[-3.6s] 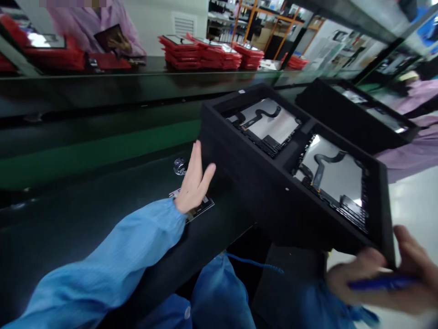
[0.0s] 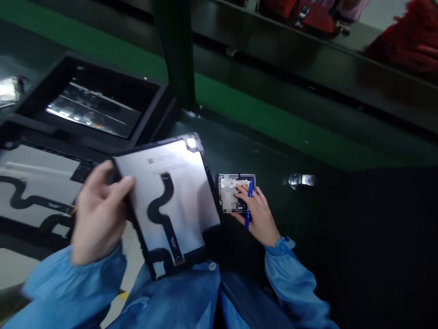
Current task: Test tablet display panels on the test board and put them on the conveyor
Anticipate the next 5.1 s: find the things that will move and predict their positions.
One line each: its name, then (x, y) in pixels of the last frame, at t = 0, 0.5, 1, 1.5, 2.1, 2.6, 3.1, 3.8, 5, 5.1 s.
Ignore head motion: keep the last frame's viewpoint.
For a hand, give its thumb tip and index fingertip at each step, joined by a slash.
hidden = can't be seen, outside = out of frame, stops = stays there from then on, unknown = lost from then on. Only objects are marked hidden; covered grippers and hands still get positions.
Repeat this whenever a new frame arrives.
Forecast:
tablet display panel: (168, 203) (190, 179) (194, 176) (196, 174) (194, 178) (195, 173) (195, 170) (194, 171) (187, 175) (187, 175)
blue pen: (249, 204) (281, 214) (219, 208) (215, 211) (218, 178) (210, 204) (213, 208) (214, 194) (253, 195) (251, 195)
test circuit board: (237, 194) (246, 197) (240, 194) (240, 194) (240, 194) (240, 194) (240, 194) (240, 194) (245, 200) (246, 200)
left hand: (135, 172)/(126, 156) (167, 162)/(164, 143) (184, 180)/(188, 163) (183, 179)/(188, 163) (187, 182)/(181, 155) (186, 181)/(183, 157) (187, 181)/(186, 159) (188, 182)/(184, 158) (224, 197)/(224, 192) (225, 198)/(223, 193)
right hand: (234, 212)/(234, 196) (268, 217)/(261, 202) (186, 200)/(200, 209) (189, 203)/(200, 213) (203, 161)/(200, 172) (183, 198)/(196, 203) (190, 201)/(201, 211) (195, 183)/(206, 191) (237, 192)/(238, 186) (234, 196)/(236, 186)

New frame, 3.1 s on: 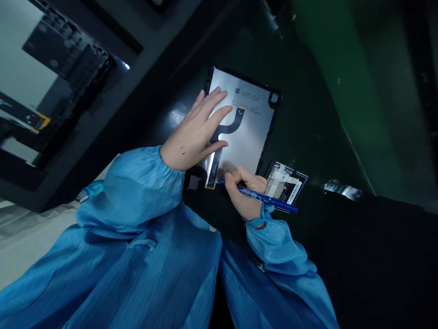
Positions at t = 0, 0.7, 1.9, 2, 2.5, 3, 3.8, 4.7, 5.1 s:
tablet display panel: (236, 133) (235, 132) (230, 137) (229, 136) (234, 136) (260, 147) (232, 135) (230, 134) (228, 133)
blue pen: (260, 196) (285, 189) (302, 194) (294, 192) (295, 187) (321, 229) (306, 198) (292, 190) (290, 186)
test circuit board: (285, 186) (285, 186) (288, 196) (286, 194) (287, 191) (324, 202) (298, 195) (290, 191) (289, 191)
left hand: (226, 145)/(239, 113) (227, 147)/(238, 110) (266, 183)/(265, 175) (264, 183)/(260, 176) (265, 183)/(267, 176) (279, 207)/(294, 202) (265, 180)/(266, 175) stops
right hand: (227, 174)/(240, 192) (261, 161)/(264, 175) (283, 183)/(289, 178) (274, 184)/(284, 176) (280, 179)/(285, 173) (305, 209)/(288, 213) (304, 175)/(291, 178) (277, 179)/(282, 176) (271, 177)/(281, 175)

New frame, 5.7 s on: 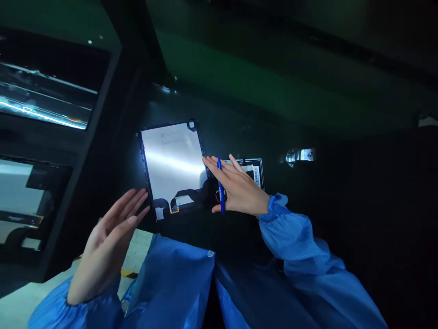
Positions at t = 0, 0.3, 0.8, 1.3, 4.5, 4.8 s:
tablet display panel: (174, 167) (172, 169) (233, 162) (169, 173) hidden (194, 187)
blue pen: (221, 186) (222, 185) (281, 169) (323, 162) (245, 206) (249, 220)
small shiny plastic tab: (300, 156) (300, 156) (300, 156) (302, 158) (253, 132) (253, 132)
left hand: (134, 213)/(134, 189) (121, 179)/(146, 178) (182, 164)/(188, 150) (129, 166)/(153, 163) unknown
right hand: (212, 212)/(202, 157) (211, 215)/(205, 154) (247, 158)/(239, 152) (295, 168)/(306, 134) (225, 195)/(242, 159) (229, 199)/(246, 165)

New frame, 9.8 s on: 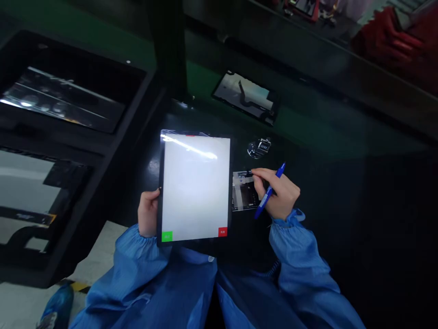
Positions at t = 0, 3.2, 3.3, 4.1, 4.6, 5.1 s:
tablet display panel: hidden (175, 189) (177, 188) (284, 103) (280, 79) (280, 79)
blue pen: (270, 191) (267, 172) (269, 165) (318, 205) (312, 208) (303, 201)
right hand: (253, 177)/(248, 173) (252, 168)/(251, 156) (260, 160)/(263, 141) (316, 187)/(314, 176) (302, 193)/(302, 178) (293, 188)/(291, 176)

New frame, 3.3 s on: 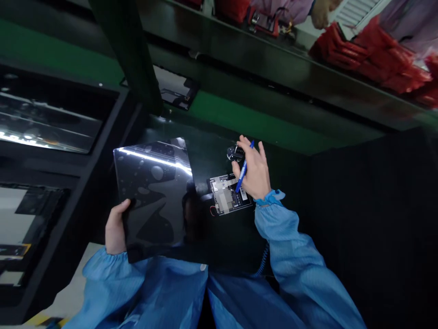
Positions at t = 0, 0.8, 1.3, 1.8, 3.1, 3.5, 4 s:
tablet display panel: (156, 199) (253, 110) (236, 94) stops
tablet display panel: (47, 119) (47, 119) (47, 119) (45, 121) (178, 208) (168, 193) (171, 186)
blue pen: (244, 167) (293, 199) (288, 203) (280, 197) (193, 146) (226, 200) (208, 217)
left hand: (131, 200)/(128, 205) (243, 113)/(250, 112) (88, 126)/(107, 118) (46, 132)/(62, 117) (153, 234)/(151, 210) (153, 212)/(147, 193) (150, 198)/(150, 182)
right hand: (236, 164)/(236, 146) (290, 183)/(287, 173) (277, 190)/(276, 176) (269, 186)/(268, 175) (177, 149)/(167, 123) (214, 200)/(212, 177) (188, 205)/(187, 201)

